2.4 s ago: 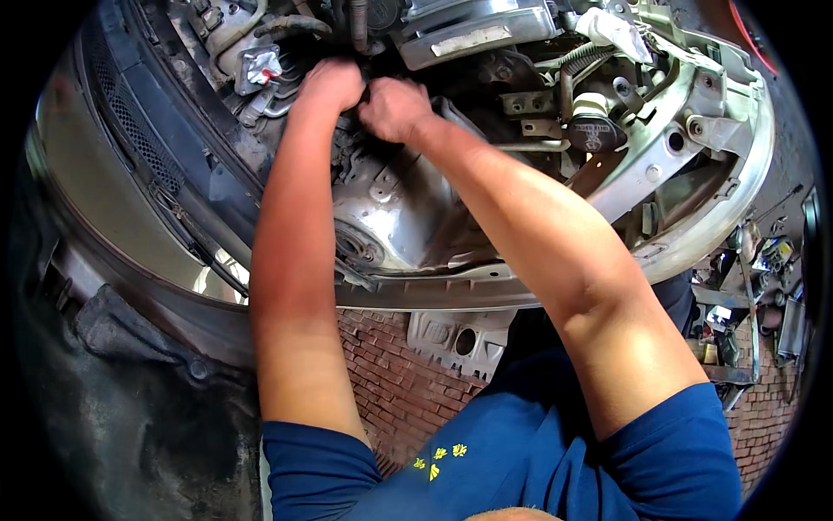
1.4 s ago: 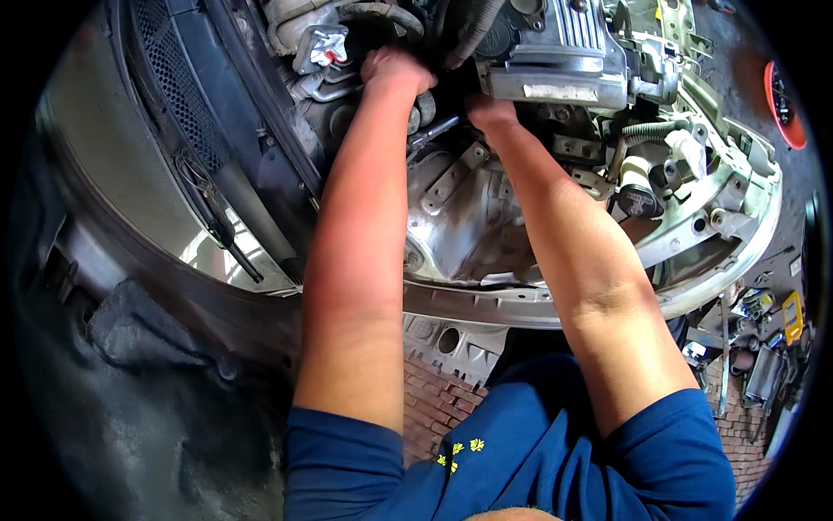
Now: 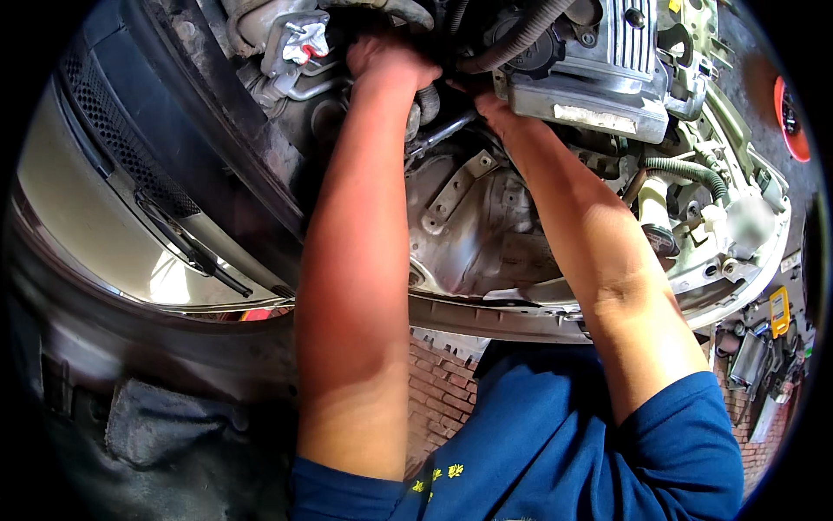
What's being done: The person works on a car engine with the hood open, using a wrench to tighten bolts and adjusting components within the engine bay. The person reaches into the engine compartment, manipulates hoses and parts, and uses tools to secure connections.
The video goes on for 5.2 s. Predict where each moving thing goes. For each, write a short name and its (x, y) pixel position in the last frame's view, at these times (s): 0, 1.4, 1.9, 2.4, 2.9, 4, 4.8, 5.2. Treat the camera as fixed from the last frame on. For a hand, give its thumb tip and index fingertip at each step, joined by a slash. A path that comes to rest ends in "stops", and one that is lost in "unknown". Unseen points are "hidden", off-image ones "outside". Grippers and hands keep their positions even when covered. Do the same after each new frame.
left hand: (429, 65)/(416, 38) (419, 68)/(407, 31) (423, 62)/(402, 38) (422, 60)/(410, 35) (435, 57)/(415, 40) (432, 58)/(406, 32) (428, 58)/(413, 31) (445, 53)/(418, 41)

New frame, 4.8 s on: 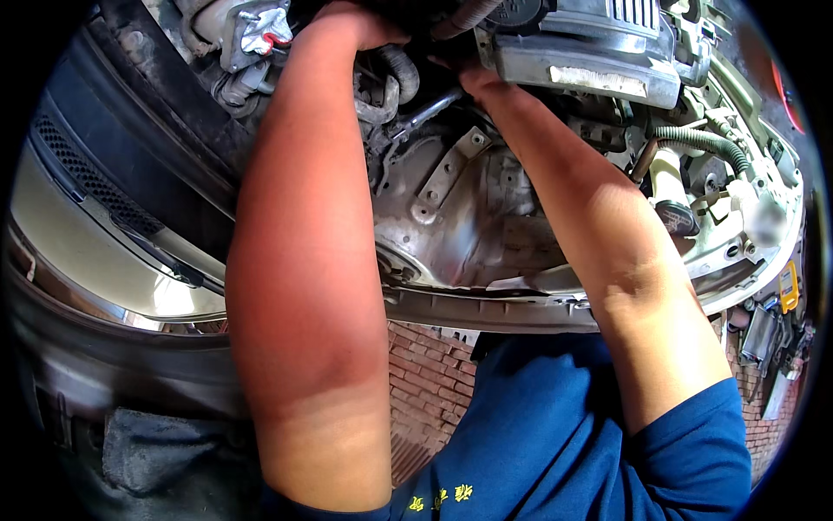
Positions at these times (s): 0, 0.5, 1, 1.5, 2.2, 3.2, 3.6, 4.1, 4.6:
left hand: (405, 36)/(388, 11) (422, 29)/(393, 20) (411, 34)/(383, 13) (401, 41)/(386, 8) stops

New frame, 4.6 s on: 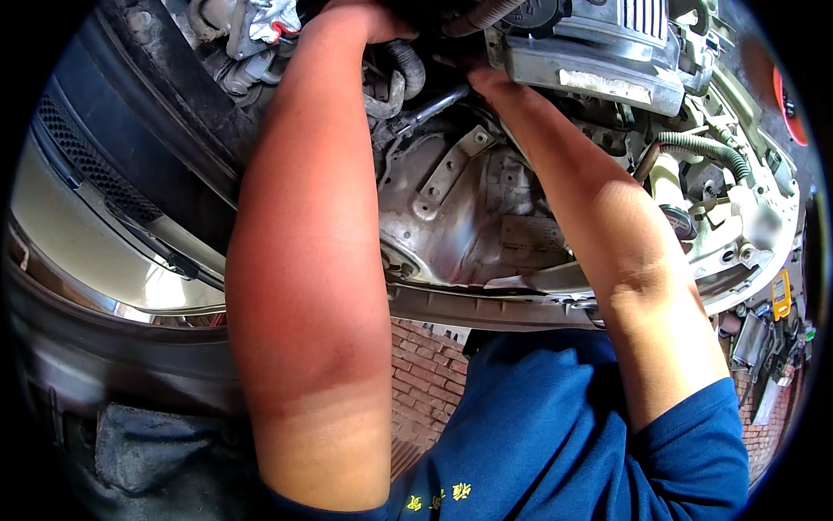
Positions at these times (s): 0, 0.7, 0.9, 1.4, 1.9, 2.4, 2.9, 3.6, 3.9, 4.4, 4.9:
left hand: (409, 37)/(395, 6) (411, 34)/(395, 3) (406, 36)/(393, 4) (426, 25)/outside (411, 34)/(390, 10) (425, 28)/(396, 10) (427, 30)/(402, 9) (430, 37)/(403, 15) (425, 37)/(404, 2) (458, 91)/(473, 90) (460, 55)/(465, 40)

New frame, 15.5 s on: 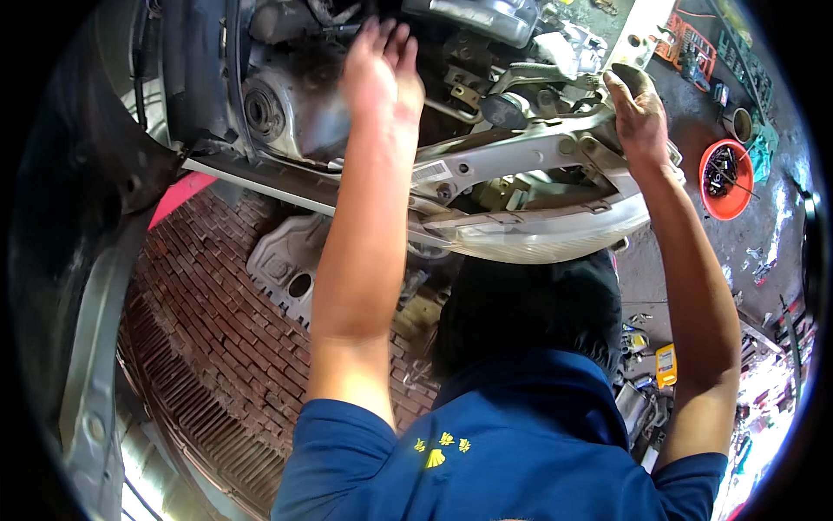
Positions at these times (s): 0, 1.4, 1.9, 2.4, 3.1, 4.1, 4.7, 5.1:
small metal wrench: hidden (684, 277) (678, 179) (646, 95) hidden hidden hidden hidden
dark steel combination wrench: hidden (651, 101) (651, 101) (635, 98) (691, 121) (412, 41) hidden hidden
left hand: (372, 33)/(380, 23) (446, 351)/(442, 341) (454, 363)/(457, 358) (523, 413)/(523, 418) (492, 397)/(483, 399) (268, 149)/(262, 145) (267, 151)/(267, 153) (284, 131)/(280, 129)
right hand: (614, 78)/(619, 71) (691, 270)/(693, 265) (676, 177)/(675, 175) (640, 106)/(634, 100) (685, 134)/(684, 132) (424, 59)/(430, 48) (402, 47)/(397, 52) (423, 22)/(417, 24)

